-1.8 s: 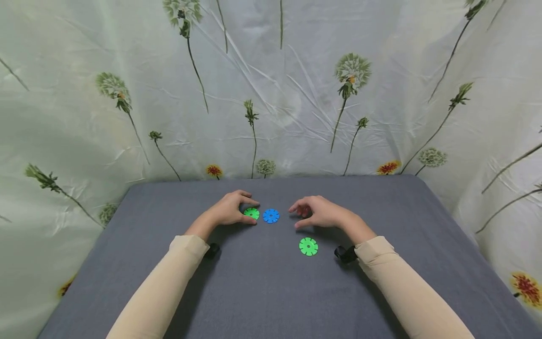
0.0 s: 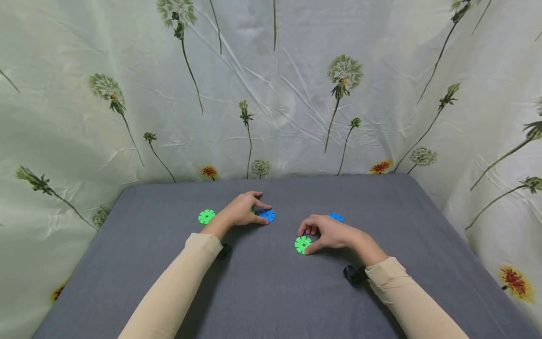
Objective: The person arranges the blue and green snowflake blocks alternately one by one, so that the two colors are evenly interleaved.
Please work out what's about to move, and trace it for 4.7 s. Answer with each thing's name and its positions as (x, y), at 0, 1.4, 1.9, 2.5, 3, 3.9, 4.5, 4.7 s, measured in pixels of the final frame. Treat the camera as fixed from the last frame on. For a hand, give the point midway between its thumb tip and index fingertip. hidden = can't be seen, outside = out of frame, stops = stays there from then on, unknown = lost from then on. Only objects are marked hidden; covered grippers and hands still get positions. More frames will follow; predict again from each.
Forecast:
green snowflake block: (303, 245) (306, 245) (306, 245) (303, 242) (302, 232) (289, 213) stops
right hand: (300, 247) (302, 251) (302, 251) (298, 247) (296, 237) (282, 215) stops

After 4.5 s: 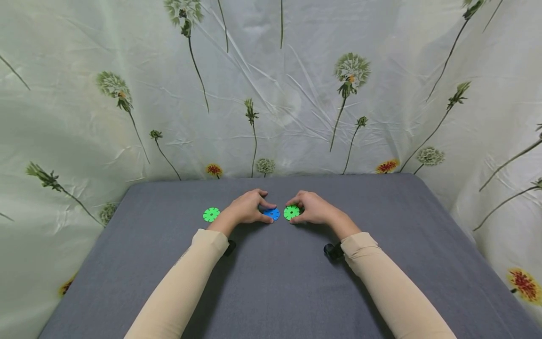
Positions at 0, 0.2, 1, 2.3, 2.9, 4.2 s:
left hand: (272, 214) (273, 214) (273, 214) (273, 213) (288, 212) (290, 215)
right hand: (285, 215) (285, 215) (291, 213) (332, 218) (337, 220) (337, 221)

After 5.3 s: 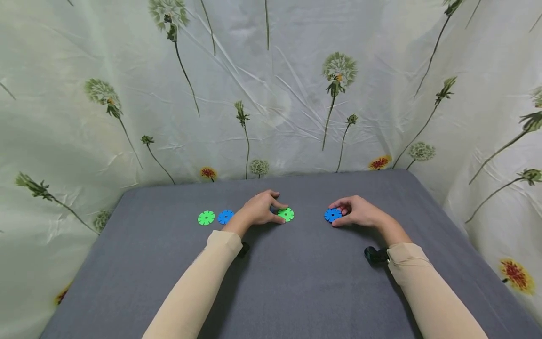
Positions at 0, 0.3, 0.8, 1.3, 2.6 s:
blue snowflake block: (333, 216) (332, 214) (324, 212) (314, 213) (306, 213)
right hand: (329, 218) (328, 217) (319, 214) (309, 214) (303, 215)

